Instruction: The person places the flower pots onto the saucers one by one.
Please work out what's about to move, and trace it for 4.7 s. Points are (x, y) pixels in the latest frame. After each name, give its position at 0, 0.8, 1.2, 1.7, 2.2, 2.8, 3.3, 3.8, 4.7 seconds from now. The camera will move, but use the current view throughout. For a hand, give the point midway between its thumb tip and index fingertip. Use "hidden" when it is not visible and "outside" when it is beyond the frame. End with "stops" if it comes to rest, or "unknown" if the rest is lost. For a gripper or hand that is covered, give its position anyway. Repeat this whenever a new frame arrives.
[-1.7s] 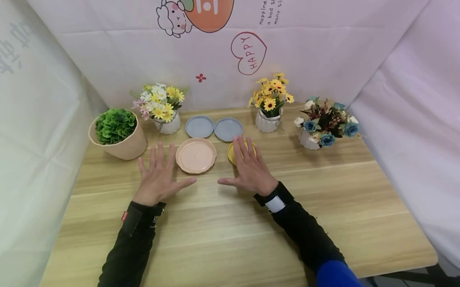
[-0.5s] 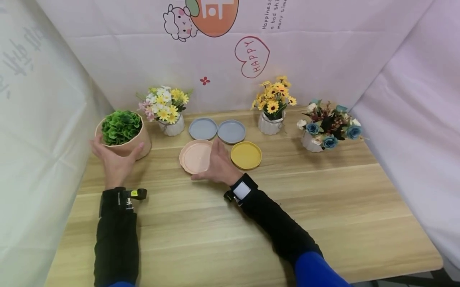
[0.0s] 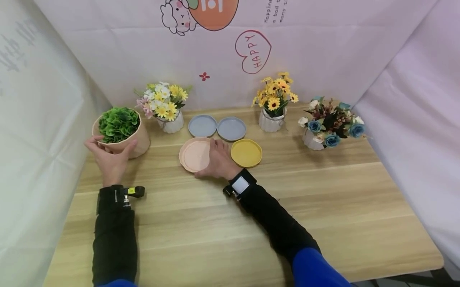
pink pot with green plant: (121, 132) (121, 132) (121, 132) (119, 136) (126, 138) (145, 140) (167, 144) (177, 147) (210, 159)
pink saucer: (198, 155) (200, 162) (202, 167) (204, 171) (208, 177) (214, 182) (220, 186) (221, 187) (224, 187)
left hand: (123, 138) (123, 142) (128, 143) (134, 147) (141, 149) (158, 154) (175, 163) (185, 165) (209, 184)
right hand: (208, 157) (210, 164) (213, 168) (215, 173) (219, 178) (225, 184) (230, 187) (231, 188) (238, 174)

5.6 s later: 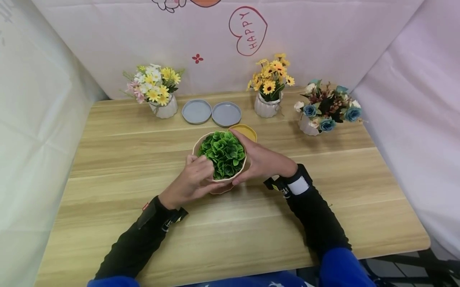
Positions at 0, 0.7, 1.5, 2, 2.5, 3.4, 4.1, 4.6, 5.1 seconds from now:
pink pot with green plant: (220, 158) (219, 158) (213, 158) (195, 155) (171, 152) (122, 151) (113, 151) stops
pink saucer: (218, 182) (218, 182) (214, 186) (199, 184) (179, 179) (137, 174) (129, 174) (123, 177) (123, 177)
left hand: (219, 185) (215, 157) (210, 156) (197, 154) (169, 151) (117, 151) (102, 150) (137, 137) (177, 127)
right hand: (234, 155) (229, 158) (222, 158) (206, 155) (181, 151) (136, 148) (131, 142) (193, 128) (247, 132)

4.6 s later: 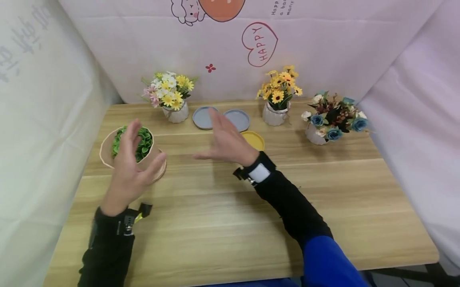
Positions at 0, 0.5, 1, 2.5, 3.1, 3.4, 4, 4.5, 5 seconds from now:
yellow saucer: (251, 143) (251, 143) (249, 146) (225, 176) stops
white pot with white, yellow and pink daisies: (171, 96) (171, 96) (171, 98) (171, 97) (171, 98) (172, 101) (173, 106) (175, 112) (177, 119)
left hand: (155, 138) (190, 130) (176, 114) (182, 103) (182, 105) (182, 107) (184, 112) (186, 118) (188, 124)
right hand: (206, 132) (256, 138) (253, 148) (228, 179) unknown

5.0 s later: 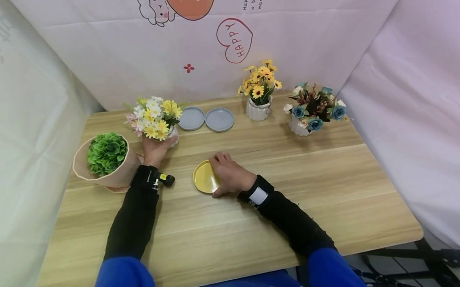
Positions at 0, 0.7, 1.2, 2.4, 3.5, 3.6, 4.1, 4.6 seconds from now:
white pot with white, yellow and pink daisies: (157, 123) (161, 131) (163, 133) (179, 139) (195, 147) (200, 151) (209, 157) (207, 157)
left hand: (169, 127) (175, 135) (176, 137) (189, 143) (206, 156) (210, 159) (218, 165) (218, 164)
right hand: (214, 178) (215, 178) (214, 178) (213, 174) (219, 169) (219, 169) (222, 170) (217, 169)

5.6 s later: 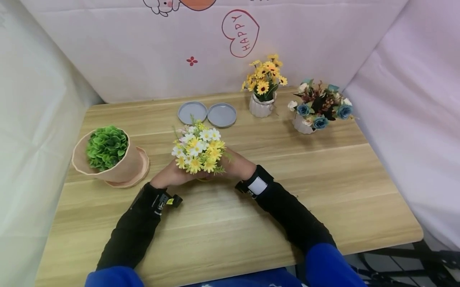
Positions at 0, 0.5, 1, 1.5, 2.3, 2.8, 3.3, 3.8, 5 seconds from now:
yellow saucer: (203, 174) (189, 165) (176, 155) (159, 142) (152, 135) (157, 136) stops
white pot with white, yellow and pink daisies: (199, 151) (183, 143) (168, 132) (153, 123) (145, 114) stops
left hand: (211, 159) (199, 155) (180, 141) (166, 131) (157, 130) (184, 144) (195, 118) (195, 113) (197, 118)
right hand: (211, 157) (194, 154) (179, 144) (168, 136) (163, 128) (218, 130) (270, 105) (269, 95) (268, 96)

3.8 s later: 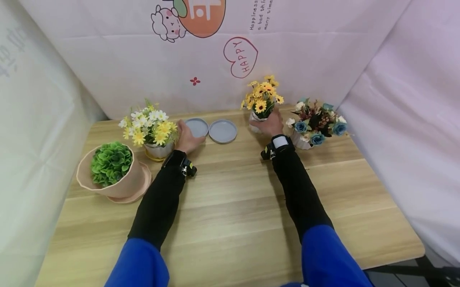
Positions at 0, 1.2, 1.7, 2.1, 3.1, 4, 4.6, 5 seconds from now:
blue-gray saucer: (195, 129) (197, 134) (201, 144) (206, 154) (220, 176) stops
white pot with small sunflowers: (262, 104) (261, 104) (261, 104) (261, 104) (261, 103) (259, 108) (258, 114) (256, 120)
left hand: (197, 128) (199, 132) (202, 143) (208, 152) (223, 175) stops

